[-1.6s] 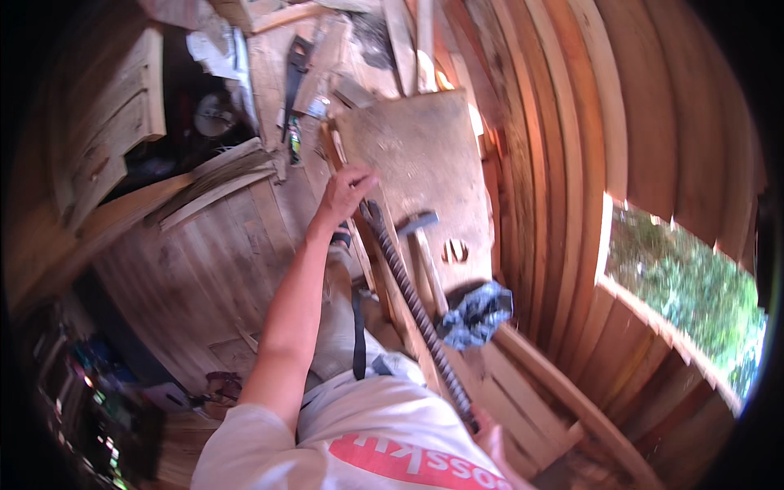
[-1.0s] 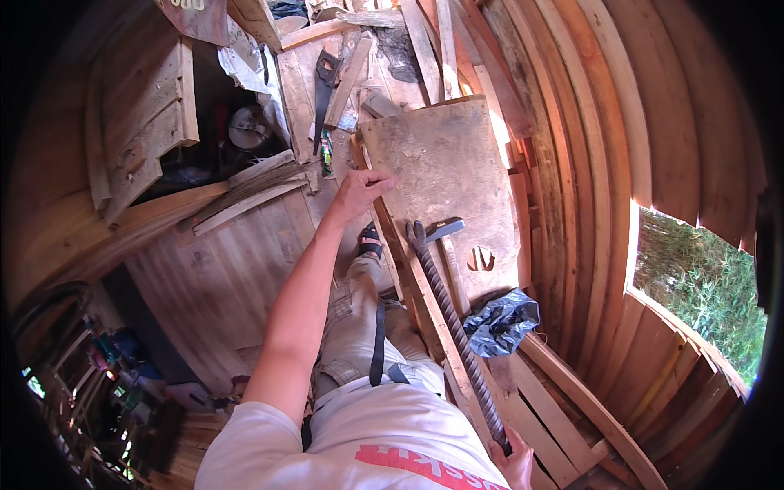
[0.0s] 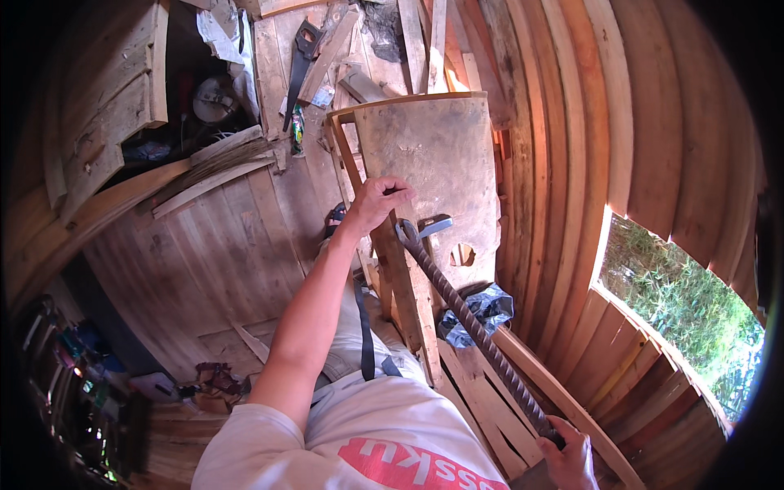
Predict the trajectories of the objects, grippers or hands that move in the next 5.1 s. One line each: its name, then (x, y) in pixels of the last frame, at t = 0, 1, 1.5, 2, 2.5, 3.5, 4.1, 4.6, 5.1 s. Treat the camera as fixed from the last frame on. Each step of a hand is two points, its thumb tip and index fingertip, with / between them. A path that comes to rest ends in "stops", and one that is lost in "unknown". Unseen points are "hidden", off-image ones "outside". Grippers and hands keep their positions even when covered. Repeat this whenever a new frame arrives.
ribbed steel crowbar: (480, 331) (441, 340) (416, 331) (446, 334) (489, 334) (484, 338) (459, 340) (443, 339) (435, 338)
long narrow wooden plank: (410, 288) (430, 297) (471, 313) (475, 307) (456, 300) (425, 291) (446, 300) (464, 310) (469, 313)
left hand: (413, 195)/(413, 195) (413, 193)/(411, 194) (398, 193)/(399, 193) (405, 209)/(419, 199) (427, 207)/(432, 195) (427, 211)/(432, 202) (437, 205)/(420, 203) (433, 202)/(412, 203) (430, 201)/(411, 202)
right hand: (544, 441)/(549, 418) (484, 451)/(490, 435) (460, 432)/(467, 421) (487, 431)/(493, 421) (535, 431)/(541, 419) (536, 434)/(542, 424) (506, 441)/(512, 433) (481, 440)/(491, 429) (467, 436)/(477, 425)

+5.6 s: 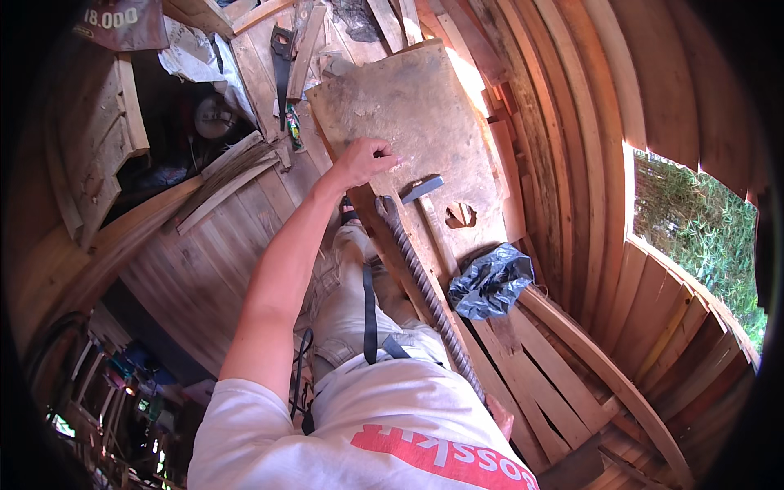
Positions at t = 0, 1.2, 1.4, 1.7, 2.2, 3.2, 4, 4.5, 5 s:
ribbed steel crowbar: (439, 311) (426, 303) (428, 301) (428, 300) (431, 304) (468, 350) (491, 364) (475, 353) (461, 353)
long narrow wooden plank: (408, 272) (457, 292) (471, 299) (490, 314) (512, 351) (512, 351) (451, 344) (426, 308) (449, 303)
small metal nail: hidden hidden hidden hidden hidden hidden (393, 156) (403, 140) hidden
left hand: (400, 160)/(385, 165) (392, 157)/(377, 162) (393, 156)/(378, 162) (382, 148)/(374, 149) (371, 191)/(368, 199) (388, 188)/(385, 198) (396, 165)/(389, 167) (408, 142)/(397, 143) (407, 146)/(395, 152)
right hand: (472, 415)/(484, 398) (458, 378)/(469, 370) (459, 373)/(469, 365) (461, 366)/(471, 359) (461, 360)/(470, 353) (499, 433)/(509, 423) (522, 445)/(535, 437) (505, 446)/(517, 435) (491, 443)/(504, 433)

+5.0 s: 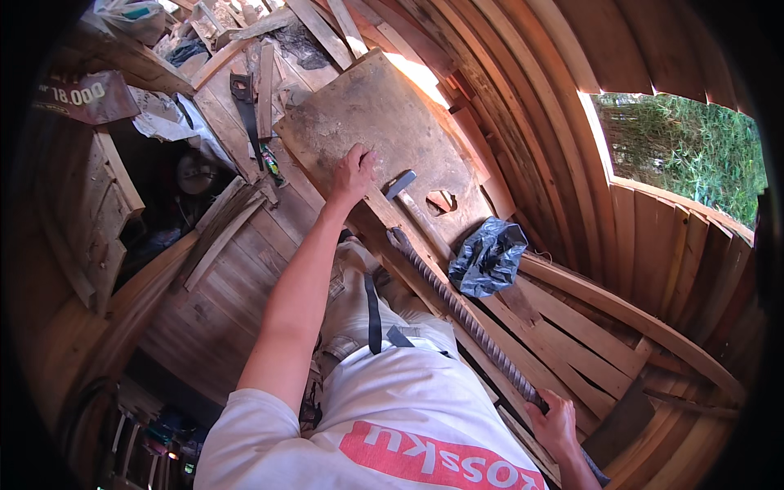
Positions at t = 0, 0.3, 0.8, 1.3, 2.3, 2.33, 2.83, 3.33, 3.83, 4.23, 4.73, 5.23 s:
ribbed steel crowbar: (475, 328) (471, 330) (453, 328) (486, 329) (506, 334) (508, 335) (481, 337) (487, 334) (496, 323) (491, 328) stops
long narrow wooden plank: (428, 260) (444, 266) (484, 259) (459, 263) (413, 235) (416, 234) (409, 224) (425, 236) (465, 261) (473, 264) (478, 267) (478, 244)
left hand: (375, 152)/(367, 161) (375, 153)/(370, 158) (340, 157)/(337, 164) (363, 154)/(361, 167) (369, 160)/(366, 170) (368, 159)/(365, 170) (368, 158)/(366, 169) (372, 155)/(366, 163) (379, 153)/(371, 156) (374, 155)/(366, 159) (361, 165)/(353, 170) (350, 170)/(343, 173)
right hand: (527, 408)/(538, 396) (519, 405)/(530, 394) (495, 399)/(504, 386) (540, 406)/(550, 393) (562, 424)/(575, 403) (564, 423)/(577, 401) (532, 432)/(543, 413) (536, 404)/(545, 393) (548, 387)/(554, 375) (541, 388)/(548, 375) stops

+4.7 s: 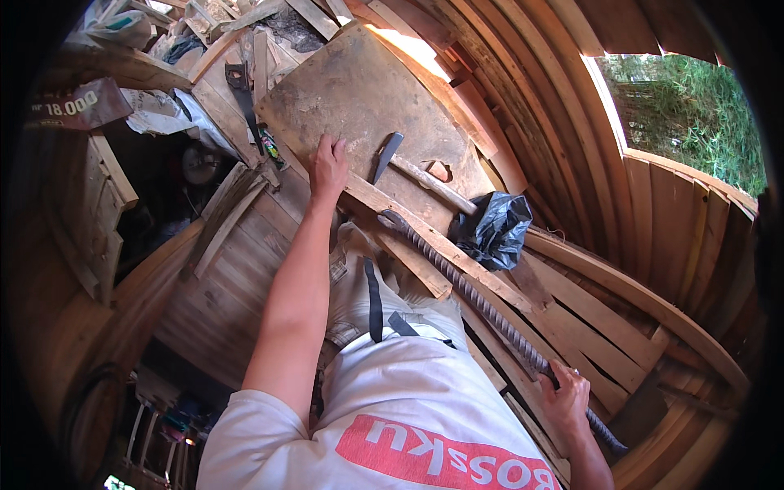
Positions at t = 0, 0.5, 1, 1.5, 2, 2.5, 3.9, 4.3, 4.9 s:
ribbed steel crowbar: (490, 311) (484, 313) (469, 312) (466, 310) (472, 306) (467, 298) (469, 281) (471, 282) (466, 287)
long narrow wooden plank: (431, 239) (427, 245) (417, 245) (413, 250) (412, 247) (408, 245) (403, 237) (404, 230) (414, 245)
left hand: (343, 141)/(336, 147) (333, 147)/(327, 151) (325, 149)/(319, 152) (319, 150)/(313, 157) (319, 149)/(314, 154) (319, 148)/(313, 155) (323, 145)/(318, 148) (328, 146)/(321, 150) (386, 180)/(385, 183)
right hand: (543, 379)/(552, 365) (541, 379)/(550, 366) (530, 389)/(542, 373) (529, 377)/(538, 363) (528, 356)/(535, 343) (521, 343)/(528, 332) (514, 332)/(521, 331) (510, 341)/(516, 340) (495, 352)/(503, 351)

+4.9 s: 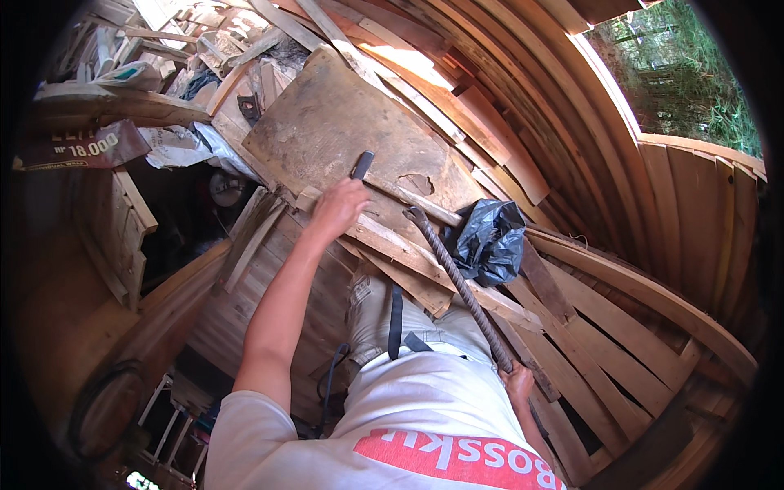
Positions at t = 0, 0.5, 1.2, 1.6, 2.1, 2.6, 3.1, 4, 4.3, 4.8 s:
ribbed steel crowbar: (470, 301) (473, 306) (485, 301) (514, 301) (521, 301) (508, 301) (497, 341) (507, 358) (499, 359) (504, 349)
long narrow wooden plank: (416, 255) (416, 255) (416, 255) (416, 255) (416, 255) (416, 255) (413, 244) (430, 241) stops
left hand: (364, 197)/(365, 200) (370, 210)/(371, 211) (471, 217)/(471, 216) (490, 227)/(486, 232) (494, 254)/(488, 239) (365, 244)/(354, 235) (335, 201)/(295, 189) (350, 195)/(309, 185) stops
right hand: (500, 371)/(509, 370) (493, 370)/(500, 373) (491, 373)/(493, 379) (500, 373)/(499, 379) (511, 370)/(510, 376) (522, 366)/(526, 368) (530, 407)/(543, 406) (548, 441)/(567, 443) (535, 447)/(557, 447) (542, 428)/(558, 428)

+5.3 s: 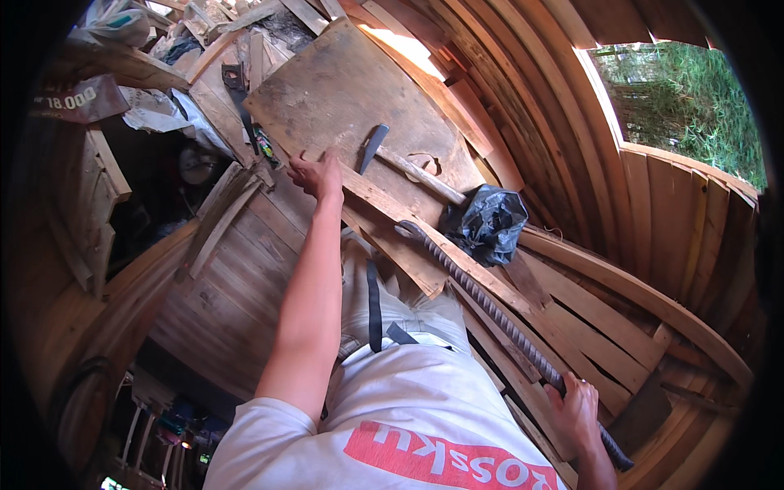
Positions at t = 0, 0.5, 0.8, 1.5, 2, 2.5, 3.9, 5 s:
ribbed steel crowbar: (501, 318) (503, 315) (498, 309) (499, 304) (493, 303) (487, 307) (471, 298) (464, 291)
left hand: (328, 151)/(299, 153) (322, 155)/(298, 155) (308, 147)/(271, 161) (308, 145)/(278, 153) (302, 151)/(283, 153) (299, 152)/(283, 155) (294, 151)/(277, 156) (312, 180)/(292, 173)
right hand: (551, 390)/(563, 387) (564, 389)/(578, 382) (561, 381)/(576, 376) (562, 369)/(579, 366) (554, 366)/(572, 364) (546, 364)/(560, 362) (523, 341)/(529, 338) (510, 334)/(516, 329)

